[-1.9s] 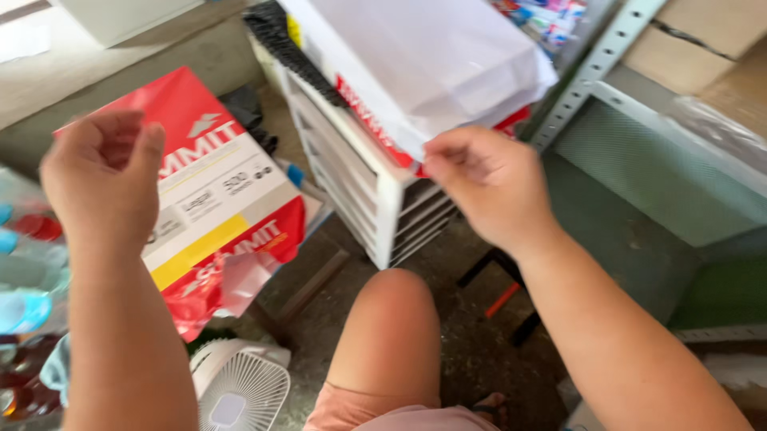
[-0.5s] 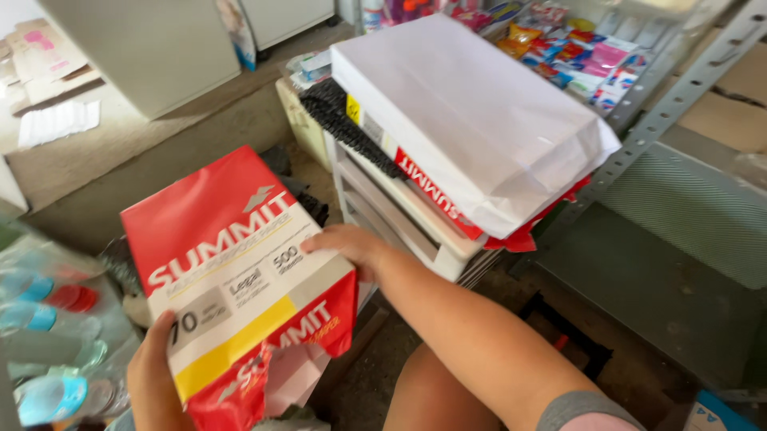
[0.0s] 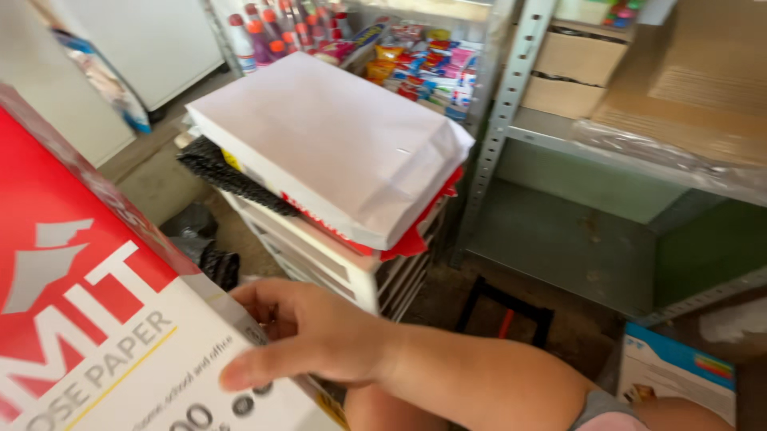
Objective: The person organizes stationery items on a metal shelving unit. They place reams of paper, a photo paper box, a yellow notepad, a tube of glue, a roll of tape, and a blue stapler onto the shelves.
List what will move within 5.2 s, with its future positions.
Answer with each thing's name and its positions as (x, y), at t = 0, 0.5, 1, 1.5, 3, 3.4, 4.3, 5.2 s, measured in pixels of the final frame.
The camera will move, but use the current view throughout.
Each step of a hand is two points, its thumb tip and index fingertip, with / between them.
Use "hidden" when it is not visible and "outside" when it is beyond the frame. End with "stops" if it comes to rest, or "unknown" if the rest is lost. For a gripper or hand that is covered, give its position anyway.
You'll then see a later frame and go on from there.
red Summit Legal paper ream: (114, 341) (475, 312) (711, 302) outside outside outside outside outside
right hand: (241, 387)/(221, 324) (717, 411)/(608, 336) outside outside outside outside outside outside

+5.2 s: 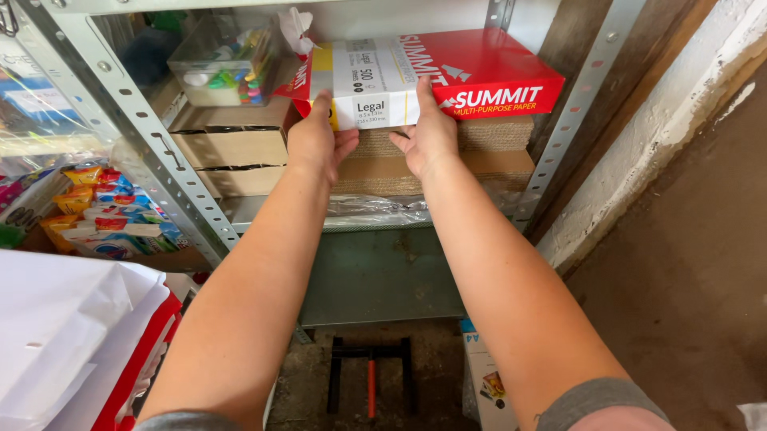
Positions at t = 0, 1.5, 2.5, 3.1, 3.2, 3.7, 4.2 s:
white wrapped paper ream: (66, 335) (66, 335) (66, 335) outside outside outside outside
left hand: (326, 98)/(335, 110) (356, 129)/(358, 89) (318, 242)/(298, 194) outside outside outside outside
right hand: (426, 81)/(412, 91) (479, 129)/(488, 86) (437, 138)/(439, 112) (61, 272)/(76, 260) (58, 272)/(78, 269) (69, 306)/(105, 300) (92, 368)/(96, 374)

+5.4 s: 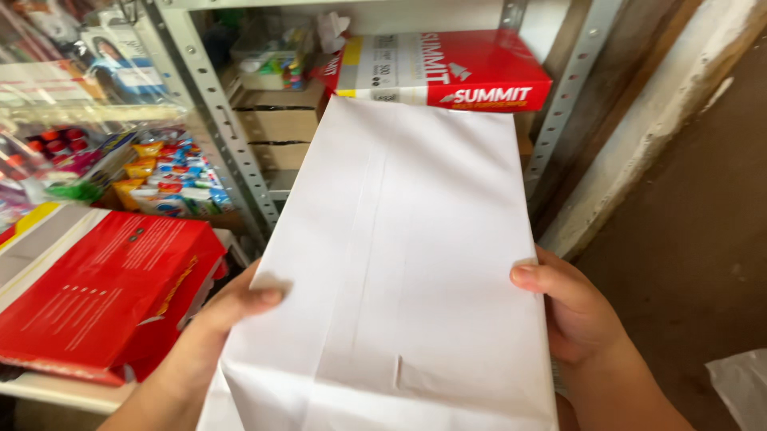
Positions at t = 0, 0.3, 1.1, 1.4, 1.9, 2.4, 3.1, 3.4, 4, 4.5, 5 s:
white wrapped paper ream: (401, 275) (412, 199) (399, 78) (434, 63) (440, 62) (435, 63) (436, 55) (436, 54) (436, 52) (438, 50) (429, 65)
left hand: (274, 304)/(311, 262) (266, 201)/(301, 199) (276, 52)/(306, 72) (359, 73)/(354, 91) (373, 91)/(316, 63) (360, 92)/(350, 62) (359, 76)/(352, 43) (361, 72)/(354, 40) (358, 72)/(358, 47) (366, 82)/(358, 51) (247, 218)/(232, 195)
right hand: (516, 282)/(475, 255) (517, 200)/(497, 182) (443, 93)/(457, 96) (441, 72)/(463, 83) (416, 104)/(422, 117) (522, 83)/(513, 64) (518, 80)/(504, 62) (513, 72)/(497, 46) (517, 68)/(495, 46) (508, 74)/(498, 45) (442, 99)/(445, 86)

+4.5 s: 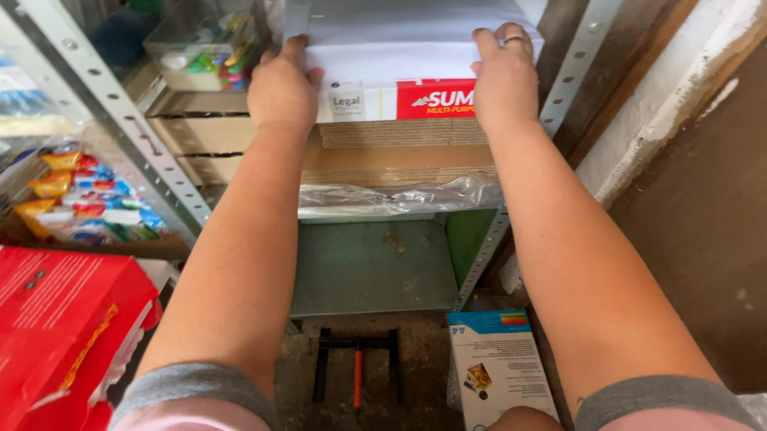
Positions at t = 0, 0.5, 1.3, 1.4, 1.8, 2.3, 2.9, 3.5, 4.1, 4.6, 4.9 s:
white wrapped paper ream: (407, 38) (416, 64) stops
red Summit Letter paper ream: (66, 329) (66, 329) outside outside outside outside (202, 425) (374, 258) (401, 131) (403, 74) (394, 36)
left hand: (321, 78)/(308, 40) (163, 264)/(142, 234) outside outside outside outside outside (165, 265)/(228, 279) (228, 90)/(266, 116) (236, 51)/(280, 80) (195, 5)/(246, 44)
right hand: (488, 71)/(476, 36) (411, 104)/(414, 89) (75, 278)/(105, 273) (66, 279)/(101, 276) (47, 269)/(79, 285) (47, 284)/(79, 293) (325, 412)/(289, 394) (502, 281)/(467, 240) (490, 161)/(476, 139) (428, 97)/(453, 92) (405, 30)/(434, 55)

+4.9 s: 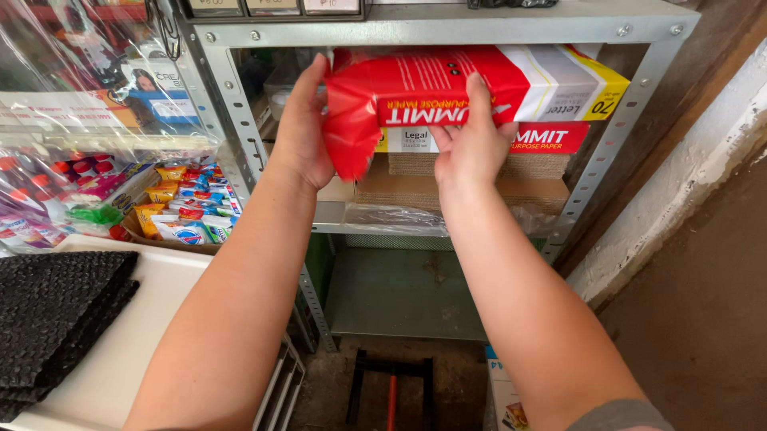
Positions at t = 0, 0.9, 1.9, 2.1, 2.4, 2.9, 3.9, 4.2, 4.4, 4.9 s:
red Summit Letter paper ream: (467, 90) (480, 71) (490, 76) (489, 75) (486, 81) (475, 93) hidden hidden hidden hidden
left hand: (325, 67)/(350, 93) (416, 93)/(416, 54) (420, 97)/(411, 56) (417, 94)/(409, 52) (421, 103)/(404, 60) (432, 139)/(407, 94) (425, 272)/(423, 228) stops
right hand: (475, 85)/(494, 104) (532, 113)/(570, 68) (529, 98)/(595, 57) (526, 93)/(597, 53) (528, 90)/(589, 62) (526, 120)/(572, 88) (475, 279)/(480, 239) (479, 272)/(480, 235) stops

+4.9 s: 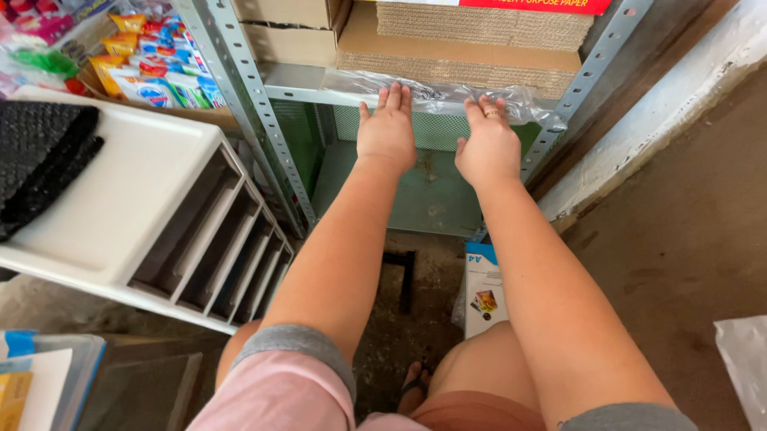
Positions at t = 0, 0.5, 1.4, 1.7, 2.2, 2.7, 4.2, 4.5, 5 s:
black metal frame with orange handle: (398, 275) (398, 275) (398, 275) (398, 275) (367, 279) (363, 267) (422, 25) outside outside
left hand: (404, 149)/(405, 95) (404, 155)/(410, 92) (349, 224)/(346, 208) (339, 270)/(340, 269) (329, 294)/(331, 301) (329, 283)/(330, 283) (266, 142)/(256, 111) (308, 43)/(307, 22) outside
right hand: (463, 149)/(470, 108) (485, 164)/(473, 108) (416, 234)/(417, 223) (397, 275)/(400, 270) (395, 306)/(408, 302) (397, 293)/(405, 292) (575, 150)/(583, 91) (586, 68)/(615, 11) (596, 30)/outside

